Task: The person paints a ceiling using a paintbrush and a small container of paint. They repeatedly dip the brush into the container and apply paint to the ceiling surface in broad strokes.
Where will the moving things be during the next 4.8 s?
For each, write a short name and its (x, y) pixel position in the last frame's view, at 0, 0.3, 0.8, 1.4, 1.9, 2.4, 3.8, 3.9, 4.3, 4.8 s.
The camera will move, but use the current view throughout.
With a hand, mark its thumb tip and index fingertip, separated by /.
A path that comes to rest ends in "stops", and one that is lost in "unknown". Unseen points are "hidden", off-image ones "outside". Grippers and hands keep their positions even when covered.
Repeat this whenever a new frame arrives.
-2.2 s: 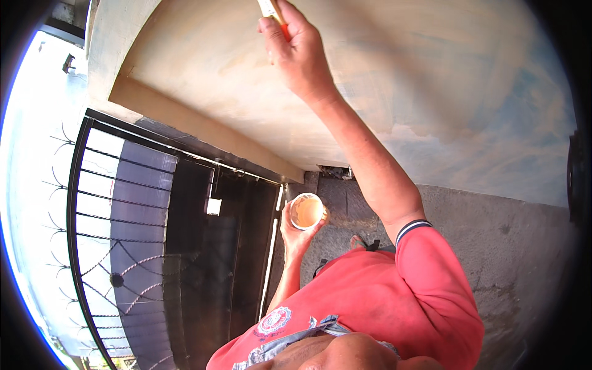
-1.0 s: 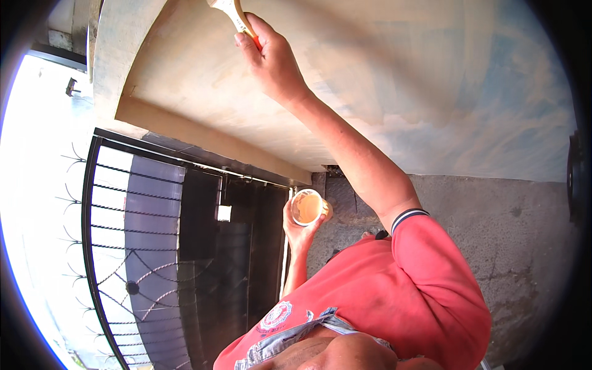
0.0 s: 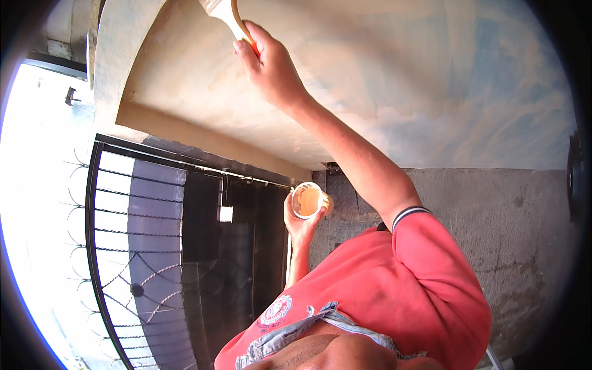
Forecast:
wooden-handled paintbrush: (228, 15) (219, 17) (233, 25) (230, 11) (250, 3) (228, 10) (238, 17) (230, 13) (215, 0) (220, 26)
right hand: (236, 46)/(237, 41) (225, 49)/(228, 45) (241, 59)/(241, 49) (230, 40)/(231, 33) (249, 37)/(247, 26) (231, 46)/(232, 39) (243, 55)/(241, 39) (238, 46)/(237, 35) (216, 32)/(221, 27) (227, 65)/(229, 57)

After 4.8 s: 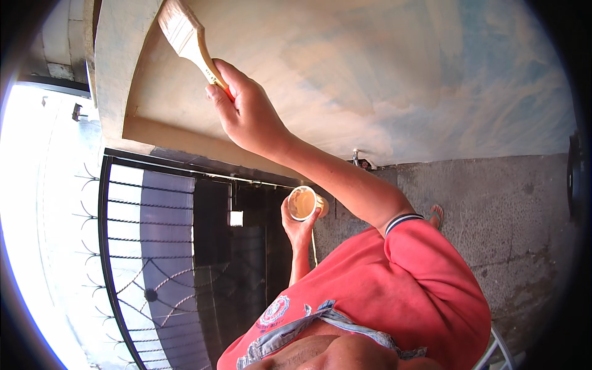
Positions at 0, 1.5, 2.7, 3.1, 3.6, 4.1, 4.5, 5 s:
wooden-handled paintbrush: (198, 54) (222, 14) outside outside (229, 5) (217, 20) (220, 44) (192, 27)
right hand: (209, 90)/(211, 81) (229, 54)/(224, 34) (236, 20)/(229, 12) (236, 19)/(229, 21) (234, 34)/(228, 34) (225, 48)/(222, 51) (234, 74)/(227, 65) (210, 39)/(214, 49)

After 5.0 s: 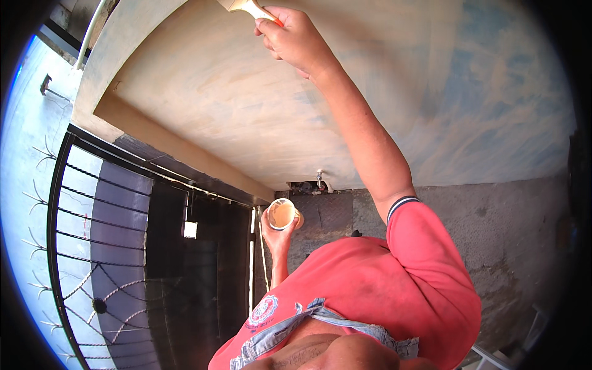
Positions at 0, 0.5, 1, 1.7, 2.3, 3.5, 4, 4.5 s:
wooden-handled paintbrush: (248, 6) outside (298, 6) outside (295, 10) (269, 9) (252, 12) outside
right hand: (259, 25)/(257, 35) (295, 20)/(288, 32) (305, 34)/(291, 37) (309, 11)/(302, 21) (285, 12)/(279, 14) (262, 42)/(261, 30) (249, 47)/(246, 33) (269, 14)/(267, 17)

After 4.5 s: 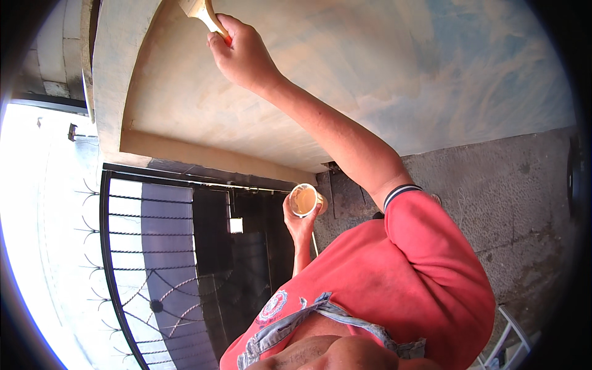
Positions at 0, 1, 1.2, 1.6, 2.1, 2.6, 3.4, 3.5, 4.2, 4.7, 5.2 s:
wooden-handled paintbrush: (204, 11) (210, 15) (222, 31) (330, 37) (438, 87) (447, 78) (455, 39) (445, 29) outside outside (434, 98)
small plastic cup of peach paint: (304, 200) (307, 197) (307, 197) (310, 195) (311, 192) (314, 191) (320, 189) (317, 191) stops
left hand: (320, 204)/(293, 193) (322, 202)/(296, 191) (322, 202)/(296, 190) (325, 202)/(300, 187) (326, 200)/(302, 180) (329, 199)/(304, 179) (330, 199)/(307, 179) (330, 199)/(306, 179) (331, 199)/(306, 181) stops
right hand: (211, 40)/(214, 41) (217, 53)/(210, 43) (233, 68)/(225, 51) (351, 75)/(340, 52) (445, 123)/(448, 99) (452, 118)/(461, 94) (454, 84)/(462, 58) (454, 73)/(460, 47) outside outside (440, 124)/(443, 108)

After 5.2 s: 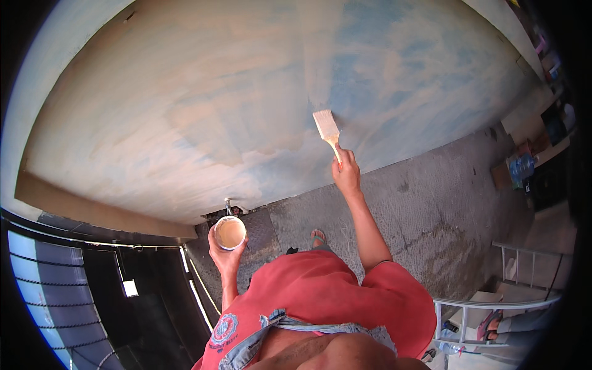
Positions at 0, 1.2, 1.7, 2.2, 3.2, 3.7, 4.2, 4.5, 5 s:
wooden-handled paintbrush: (330, 137) (319, 125) (316, 165) (328, 108) (326, 181) (331, 195) (327, 191) (325, 185) (324, 184)
small plastic cup of peach paint: (230, 233) (228, 236) (230, 234) (231, 232) (229, 236) (231, 229) (242, 224) (247, 220) (251, 217)
left hand: (247, 239)/(217, 225) (246, 240)/(215, 229) (247, 240)/(217, 227) (248, 238)/(219, 224) (248, 242)/(216, 229) (250, 235)/(214, 222) (262, 229)/(225, 216) (266, 225)/(229, 214) (270, 220)/(233, 211)
right hand: (336, 157)/(338, 144) (319, 146)/(323, 134) (323, 177)/(323, 167) (340, 122)/(339, 111) (331, 194)/(332, 185) (332, 211)/(333, 206) (331, 205)/(331, 200) (331, 199)/(331, 194) (331, 197)/(331, 192)

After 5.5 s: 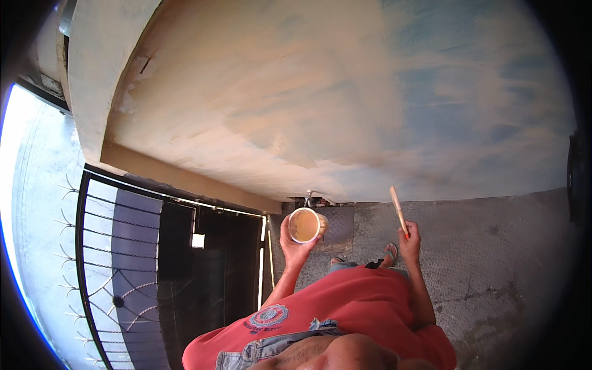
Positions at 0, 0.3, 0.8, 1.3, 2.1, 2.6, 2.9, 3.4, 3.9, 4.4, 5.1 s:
wooden-handled paintbrush: (399, 211) (401, 213) (398, 213) (393, 230) (389, 216) (386, 219) (389, 222) (392, 219) (388, 215) (392, 216) (397, 219)
small plastic cup of peach paint: (304, 226) (305, 225) (302, 227) (294, 234) (300, 235) (306, 242) (309, 241) (313, 243) (315, 246) (319, 249) (327, 252)
left hand: (321, 234)/(292, 215) (320, 235)/(294, 213) (316, 239)/(295, 216) (305, 248)/(288, 222) (312, 249)/(292, 222) (317, 255)/(300, 228) (319, 254)/(304, 228) (323, 255)/(308, 231) (327, 257)/(307, 232) (330, 259)/(312, 237) (338, 262)/(320, 240)
right hand: (400, 229)/(403, 223) (400, 231)/(404, 225) (396, 234)/(401, 227) (386, 251)/(392, 245) (384, 240)/(390, 233) (382, 244)/(388, 235) (384, 245)/(387, 239) (389, 242)/(390, 236) (387, 238)/(387, 234) (392, 239)/(392, 234) (398, 242)/(398, 234)

